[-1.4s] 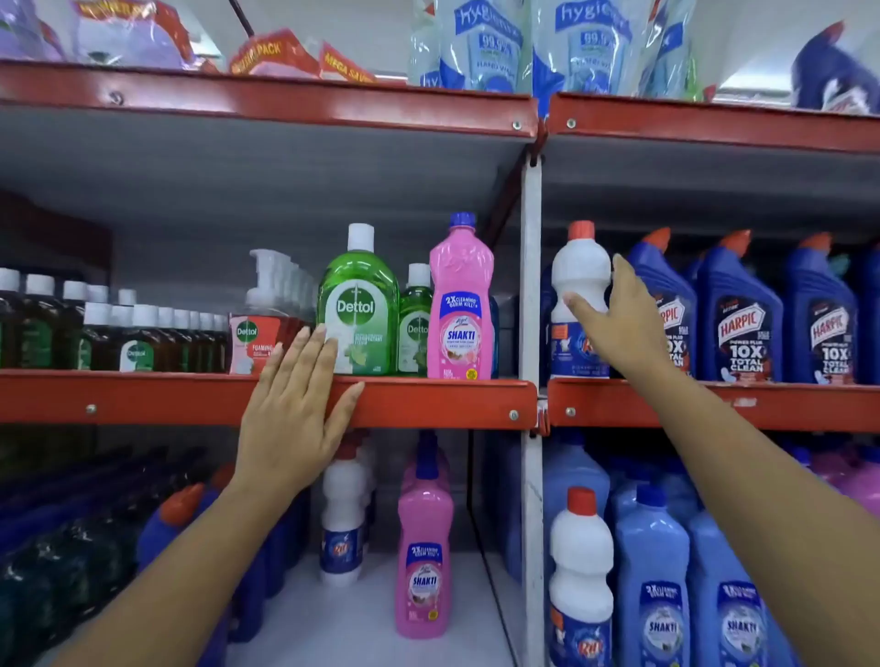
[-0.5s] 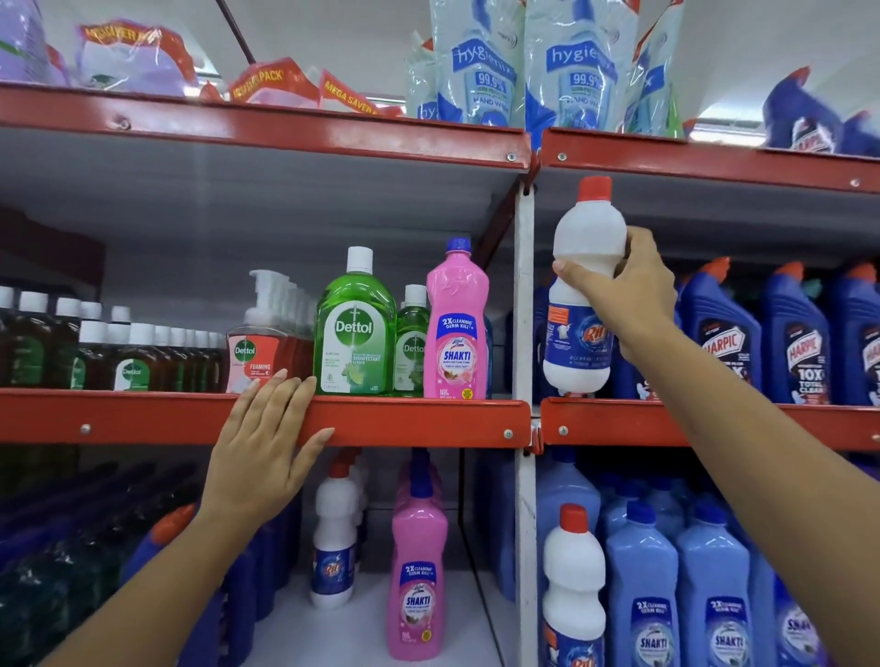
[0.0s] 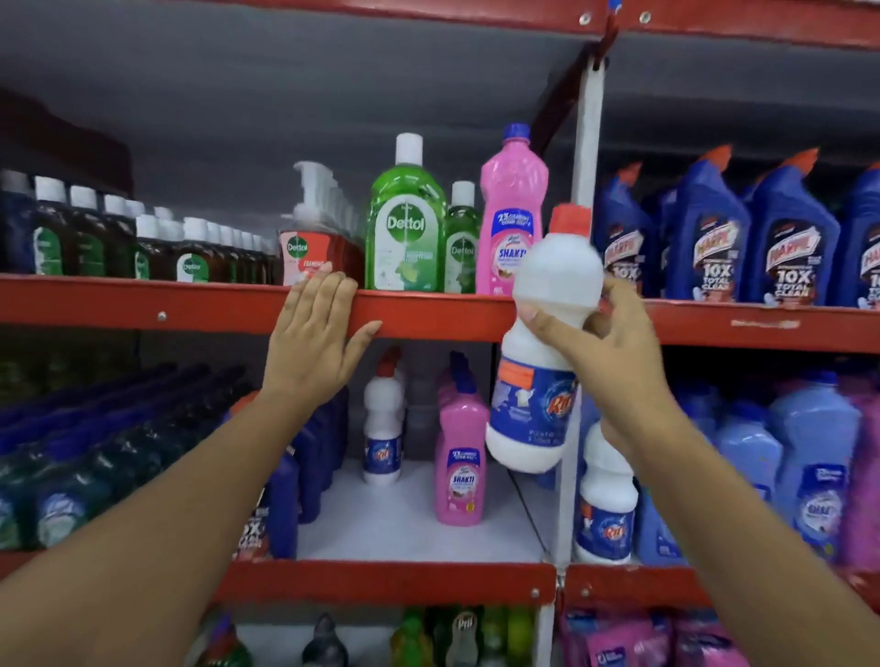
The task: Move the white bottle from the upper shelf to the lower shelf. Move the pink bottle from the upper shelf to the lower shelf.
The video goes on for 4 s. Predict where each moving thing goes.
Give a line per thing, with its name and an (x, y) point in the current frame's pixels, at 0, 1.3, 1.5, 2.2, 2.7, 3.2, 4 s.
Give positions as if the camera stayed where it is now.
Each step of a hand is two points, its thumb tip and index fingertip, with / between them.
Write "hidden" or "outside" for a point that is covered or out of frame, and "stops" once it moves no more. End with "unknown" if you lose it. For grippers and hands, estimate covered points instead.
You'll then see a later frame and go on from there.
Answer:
white Rin bottle with red cap: (546, 341) (372, 440) stops
white Rin bottle with red cap: (606, 488) (606, 488) (606, 488) (606, 488) (590, 486) (613, 463) (395, 461)
left hand: (373, 314)/(342, 285) (369, 318)/(341, 280) (369, 317)/(341, 280) (364, 315)/(336, 279) (353, 315)/(323, 280) (366, 318)/(335, 285) (365, 315)/(341, 281)
right hand: (525, 313)/(563, 277) (346, 440)/(391, 416) (352, 445)/(397, 408) (523, 490)/(570, 448) (568, 463)/(620, 430) (592, 441)/(642, 406) (379, 429)/(424, 394)

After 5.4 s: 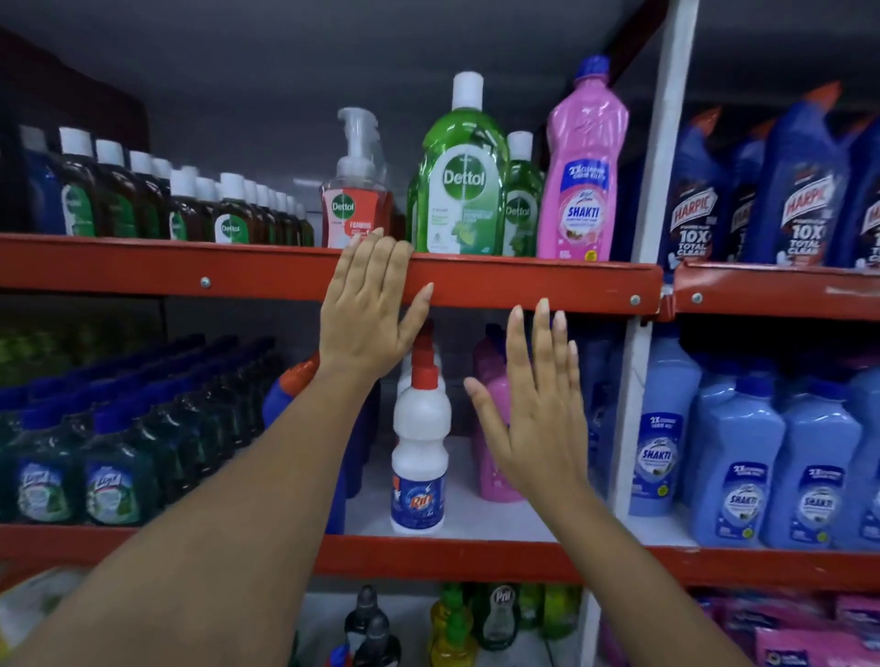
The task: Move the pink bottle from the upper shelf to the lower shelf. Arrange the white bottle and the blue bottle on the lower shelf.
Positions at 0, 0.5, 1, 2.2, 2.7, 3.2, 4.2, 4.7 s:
pink Shakti bottle with blue cap: (583, 161) (586, 162) (585, 145) (528, 437) (519, 446) (521, 447) (526, 448) (533, 449)
left hand: (422, 277)/(396, 240) (428, 273)/(394, 242) (425, 272)/(396, 241) (418, 270)/(395, 237) (417, 271)/(394, 238) (493, 402)/(461, 347) (518, 480)/(491, 486) (475, 505)/(469, 488)
right hand: (475, 377)/(524, 310) (553, 185)/(643, 125) (544, 160)/(621, 114) (492, 452)/(563, 407) (488, 459)/(554, 419) (518, 489)/(564, 445) (535, 479)/(543, 462) (545, 491)/(555, 462)

